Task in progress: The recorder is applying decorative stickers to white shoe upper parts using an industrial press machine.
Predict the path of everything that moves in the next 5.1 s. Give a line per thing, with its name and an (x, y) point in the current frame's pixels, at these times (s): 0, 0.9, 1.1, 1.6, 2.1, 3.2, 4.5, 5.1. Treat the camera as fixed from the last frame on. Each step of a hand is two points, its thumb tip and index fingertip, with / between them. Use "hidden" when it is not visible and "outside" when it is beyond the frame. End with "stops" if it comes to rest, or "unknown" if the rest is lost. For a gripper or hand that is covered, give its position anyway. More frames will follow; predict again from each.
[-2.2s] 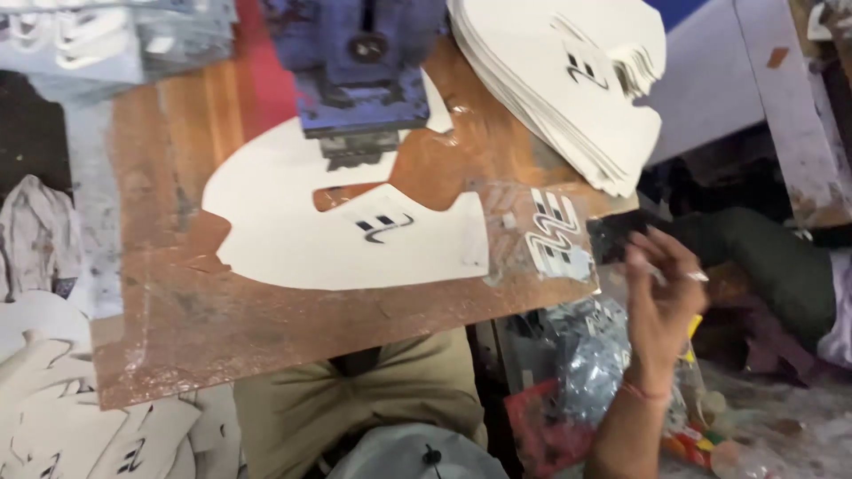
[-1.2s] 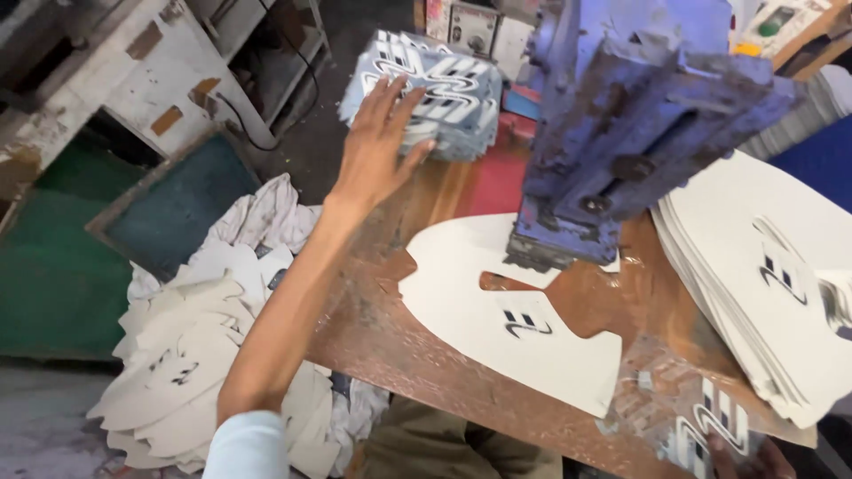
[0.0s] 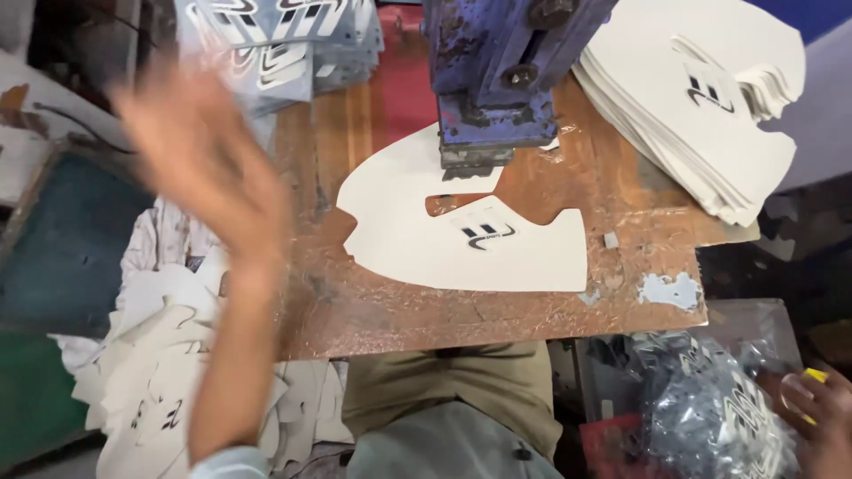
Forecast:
clear logo sticker sheet: hidden (408, 251) (431, 185) (412, 151) (412, 145) (414, 143) (416, 151) (416, 151)
clear logo sticker sheet: (273, 20) (273, 20) (273, 20) (273, 20) (273, 20) (273, 20) outside outside
left hand: (317, 133)/(319, 124) (434, 238)/(440, 188) (437, 237)/(421, 201) (443, 228)/(417, 173) (443, 227)/(420, 170) (444, 226)/(422, 168) (285, 30)/(285, 18) (252, 7)/(257, 2)
right hand: (808, 358)/(756, 323) (486, 274)/(480, 236) (496, 207)/(494, 180) (502, 176)/(510, 153) (499, 179)/(498, 167) (501, 178)/(501, 162) (565, 277)/(569, 267) (565, 275)/(568, 266)

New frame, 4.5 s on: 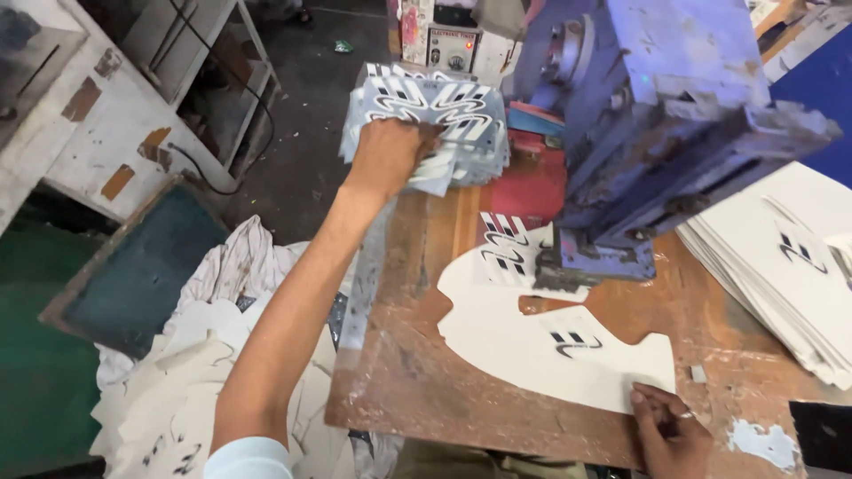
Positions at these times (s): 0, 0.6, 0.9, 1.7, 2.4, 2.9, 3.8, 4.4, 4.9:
white shoe upper: (509, 330) (509, 330) (509, 330) (509, 330) (509, 330) (509, 330) (517, 335) (518, 326) (372, 380)
white shoe upper: (792, 239) (792, 239) (792, 239) (792, 239) (792, 239) (792, 239) (792, 239) (805, 238) (734, 293)
clear logo sticker sheet: (516, 250) (516, 250) (516, 250) (516, 250) (516, 250) (516, 250) (516, 250) (513, 248) (367, 303)
clear logo sticker sheet: (426, 106) (425, 119) (483, 235) (719, 403) (719, 403) (719, 403) (716, 404) (740, 412) (740, 412)
left hand: (434, 142)/(434, 133) (418, 123)/(421, 120) (474, 283)/(477, 275) (499, 438)/(492, 430) (451, 387)/(448, 373) (450, 392)/(452, 376) (491, 269)/(459, 225) (505, 260)/(480, 244) (335, 330)/(303, 327)
right hand: (638, 398)/(641, 388) (640, 396)/(642, 388) (672, 408)/(644, 387) (648, 456)/(649, 447) outside (488, 473)/(490, 458) (707, 399)/(711, 392) (772, 357)/(787, 354) (681, 246)/(696, 225)

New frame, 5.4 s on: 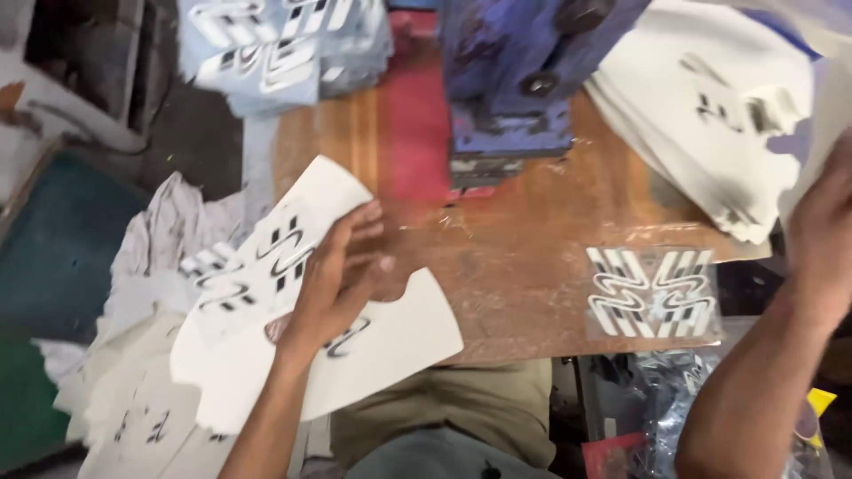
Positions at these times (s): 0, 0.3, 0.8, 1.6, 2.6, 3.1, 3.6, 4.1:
white shoe upper: (571, 238) (535, 276) (453, 291) (438, 245) (431, 259) stops
clear logo sticker sheet: (652, 293) (652, 293) (652, 293) (651, 292) (420, 156) stops
left hand: (385, 252)/(365, 198) (369, 214)/(396, 184) (456, 272)/(426, 182) (444, 221)/(432, 179) (444, 244)/(421, 196) (445, 244)/(422, 190) (446, 246)/(426, 191) (437, 243)/(420, 190)

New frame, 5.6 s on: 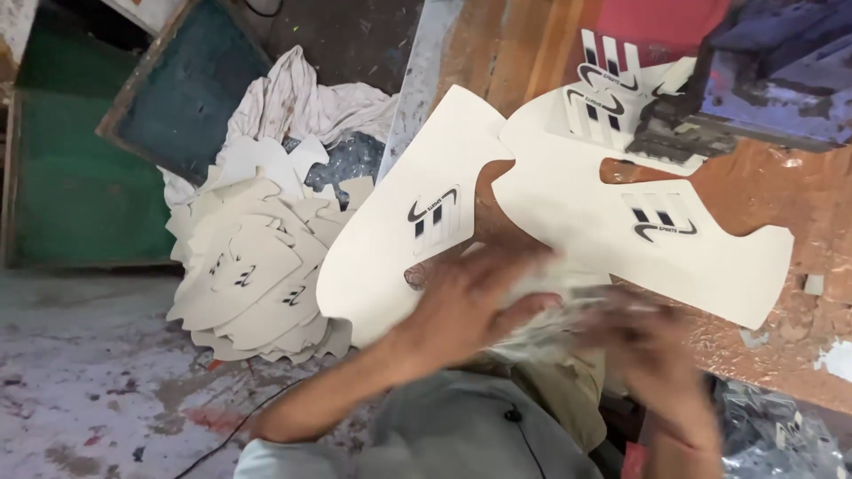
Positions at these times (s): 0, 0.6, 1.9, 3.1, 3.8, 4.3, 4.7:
white shoe upper: (393, 259) (398, 291) (389, 290) (585, 306) (654, 395) (572, 268) (579, 280)
white shoe upper: (586, 200) (586, 200) (586, 200) (600, 180) (598, 205) (474, 273) (515, 238)
clear logo sticker sheet: (552, 317) (707, 271) (739, 254) (797, 331) stops
clear logo sticker sheet: (615, 96) (615, 96) (615, 96) (615, 96) (585, 99) (386, 154) (390, 149)
left hand: (526, 294)/(525, 265) (399, 200)/(372, 170) (361, 237)/(363, 219) (561, 145)/(545, 85) (545, 113)/(550, 52) (494, 183)/(455, 96) (571, 278)/(579, 173)
right hand: (618, 328)/(604, 293) (431, 250)/(417, 239) (657, 322)/(686, 290) (784, 318)/(772, 311) outside (810, 236)/(844, 212) (678, 302)/(703, 260)

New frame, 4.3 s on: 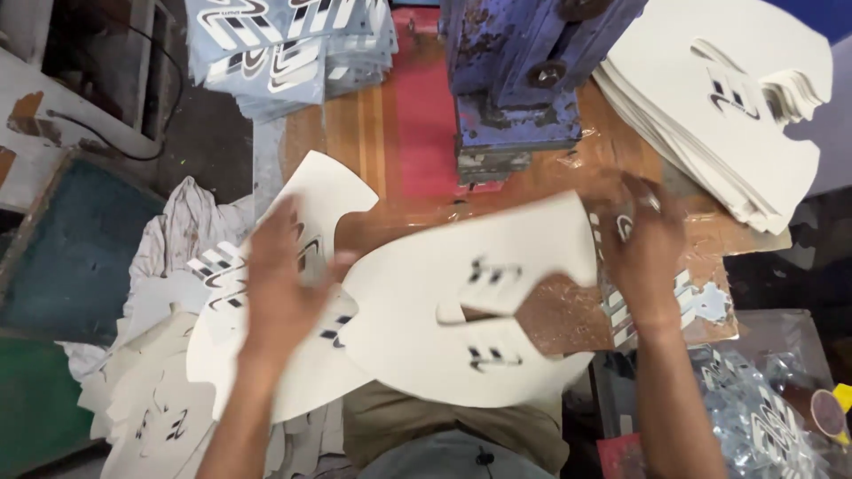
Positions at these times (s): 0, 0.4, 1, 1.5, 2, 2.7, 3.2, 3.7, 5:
white shoe upper: (439, 306) (451, 313) (436, 263) (441, 237) (442, 241) (433, 247) (433, 247) (433, 247) (436, 254)
white shoe upper: (293, 353) (299, 315) (299, 315) (299, 315) (299, 315) (299, 315) (282, 393) (315, 376) (144, 418)
clear logo sticker sheet: (246, 266) (253, 260) (253, 260) (253, 260) (253, 260) (253, 260) (271, 303) hidden (681, 278)
left hand: (345, 259)/(281, 203) (454, 312)/(424, 224) (447, 234)/(405, 160) (449, 206)/(408, 141) (448, 199)/(417, 146) (369, 199)/(341, 150) (283, 273)/(241, 255) outside (438, 170)/(424, 154)
right hand: (600, 216)/(611, 191) (542, 301)/(544, 260) (526, 233)/(544, 184) (533, 195)/(553, 174) (548, 175)/(558, 155) (563, 226)/(565, 207) (350, 262)/(335, 244) (308, 244)/(284, 225) (639, 275)/(647, 282)

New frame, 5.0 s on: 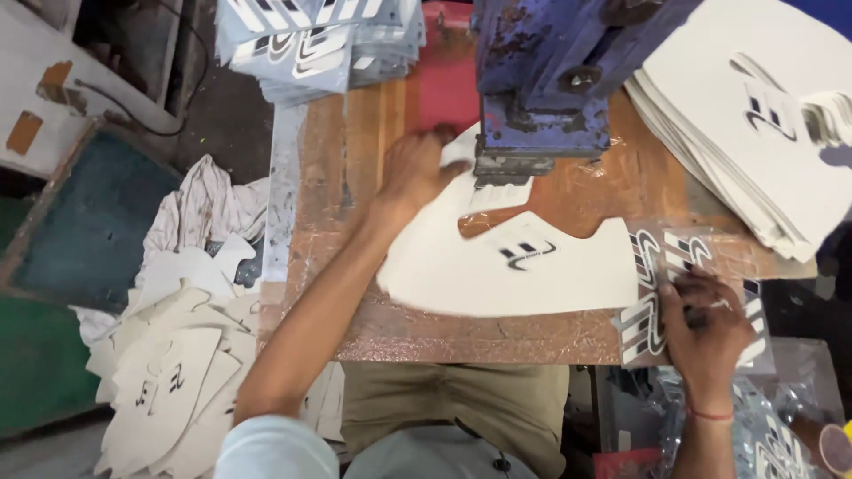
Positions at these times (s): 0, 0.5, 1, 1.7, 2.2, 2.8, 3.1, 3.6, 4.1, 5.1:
white shoe upper: (453, 253) (335, 342) hidden hidden hidden hidden hidden hidden hidden hidden
white shoe upper: (759, 93) (758, 80) (757, 65) (603, 283) (506, 282) (530, 232) (558, 243) (458, 223) stops
clear logo sticker sheet: (706, 299) (683, 268) (708, 305) (708, 305) (708, 305) (708, 305) (709, 335) (452, 249) (559, 178) (555, 179)
left hand: (464, 169)/(451, 151) (291, 288)/(282, 273) unknown
right hand: (662, 293)/(669, 300) (682, 292)/(686, 299) (716, 144)/(759, 94) (613, 345)/(600, 326) (547, 268)/(564, 216) (568, 220)/(595, 180) (740, 366)/(806, 381) (562, 286)/(563, 253) (599, 175)/(604, 149) (604, 175)/(611, 147)

